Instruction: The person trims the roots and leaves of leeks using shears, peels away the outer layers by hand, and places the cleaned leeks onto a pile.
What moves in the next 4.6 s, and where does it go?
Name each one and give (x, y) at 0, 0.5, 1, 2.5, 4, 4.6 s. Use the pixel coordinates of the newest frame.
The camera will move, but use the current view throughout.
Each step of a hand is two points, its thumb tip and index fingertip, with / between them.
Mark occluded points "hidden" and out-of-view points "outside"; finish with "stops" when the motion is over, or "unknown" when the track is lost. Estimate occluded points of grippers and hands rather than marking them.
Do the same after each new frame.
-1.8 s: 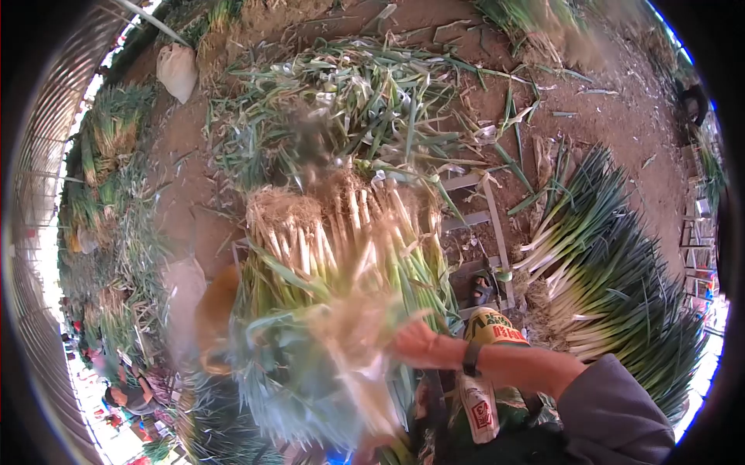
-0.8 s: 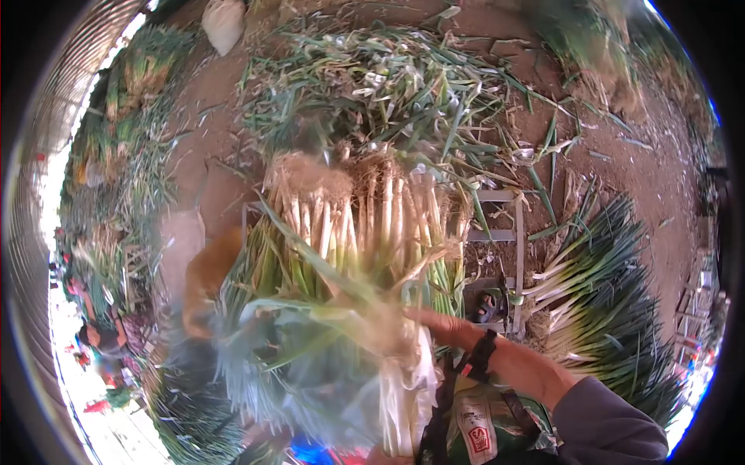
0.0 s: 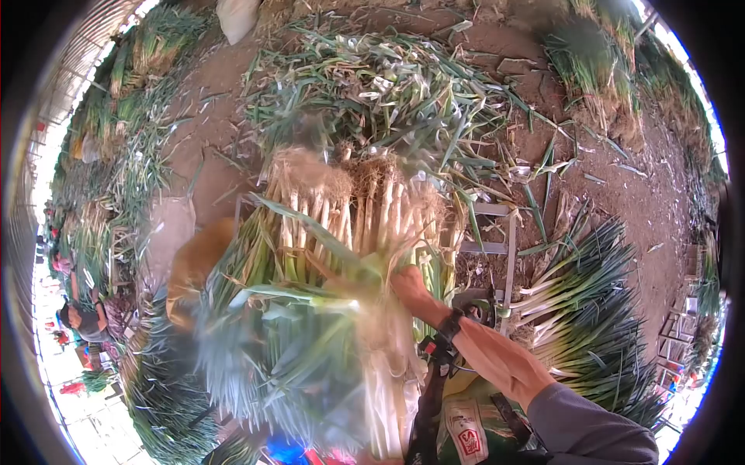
bunch of leeks: (388, 413) (405, 422) (410, 422) (402, 427) (361, 422) (371, 422)
peeled leek leaf with pale sheath: hidden (353, 294) (346, 316) (347, 187) (342, 199) (342, 199)
left hand: (398, 448)/(395, 435) (400, 451)/(398, 438) (404, 454)/(400, 441) (398, 445)/(394, 430) (392, 443)/(386, 427) (391, 440)/(385, 424)
right hand: (391, 280)/(391, 283) (375, 245)/(384, 238) (385, 347)/(380, 331) (396, 195)/(396, 201) (377, 353)/(376, 350) (525, 59)/(515, 69)

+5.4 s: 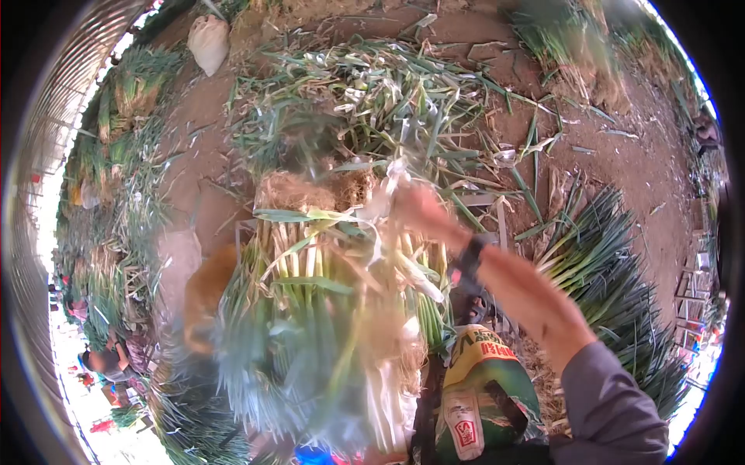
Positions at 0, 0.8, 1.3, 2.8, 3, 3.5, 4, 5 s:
bunch of leeks: (387, 418) (388, 415) (394, 413) (409, 426) (410, 425) (420, 423) (424, 424) (415, 410)
left hand: (394, 435)/(389, 421) (399, 443)/(397, 431) (405, 443)/(401, 423) (427, 449)/(400, 429) (427, 449)/(401, 427) (427, 450)/(401, 429) (429, 448)/(400, 429) (410, 432)/(410, 417)
right hand: (394, 207)/(392, 212) (425, 338)/(399, 327) (425, 348)/(423, 347) (441, 230)/(439, 219) (429, 320)/(453, 301) (438, 264)/(442, 257) (457, 247)/(456, 249) (444, 390)/(433, 374)

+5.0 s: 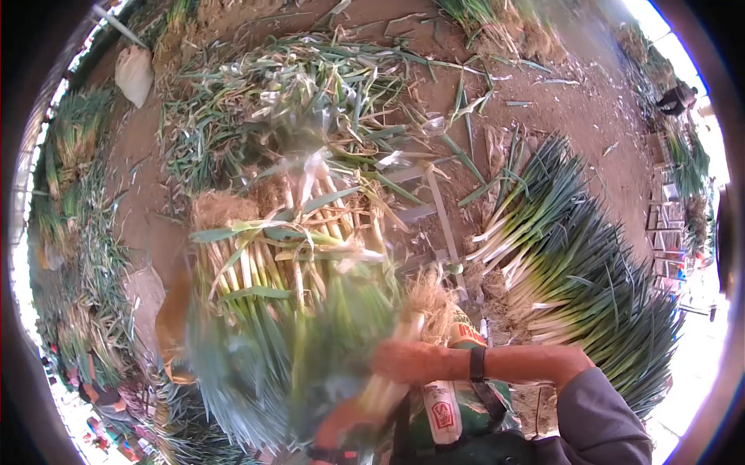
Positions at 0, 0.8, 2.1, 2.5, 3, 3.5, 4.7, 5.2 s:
bunch of leeks: (372, 401) (331, 366) (308, 364) (310, 368) (303, 369) (311, 368) stops
left hand: (377, 424)/(375, 408) (290, 354)/(280, 343) (215, 392)/(216, 389) (346, 369)/(345, 365) (349, 360)/(345, 357) (166, 302)/(143, 284) (314, 376)/(306, 368) (340, 364)/(339, 358)
right hand: (395, 378)/(377, 363) (422, 367)/(414, 345) (426, 381)/(408, 347) (420, 385)/(406, 349) (425, 386)/(412, 353) (426, 387)/(407, 354) (405, 356)/(418, 352) (406, 353)/(412, 351)

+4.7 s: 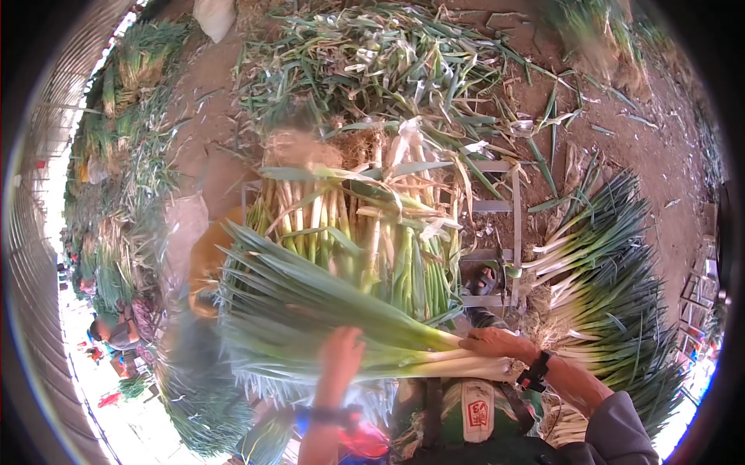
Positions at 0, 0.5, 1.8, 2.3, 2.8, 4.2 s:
bunch of leeks: (367, 335) (364, 333) (367, 331) (359, 329) (359, 330) (376, 294)
left hand: (363, 344)/(358, 332) (393, 337)/(394, 330) (325, 293)/(328, 296) (118, 283)/(92, 269) (400, 370)/(400, 361) (276, 322)/(252, 312)
right hand: (462, 345)/(471, 344) (463, 342)/(466, 342) (470, 380)/(462, 340) (470, 374)/(463, 336) (472, 377)/(453, 332) (478, 357)/(468, 341)

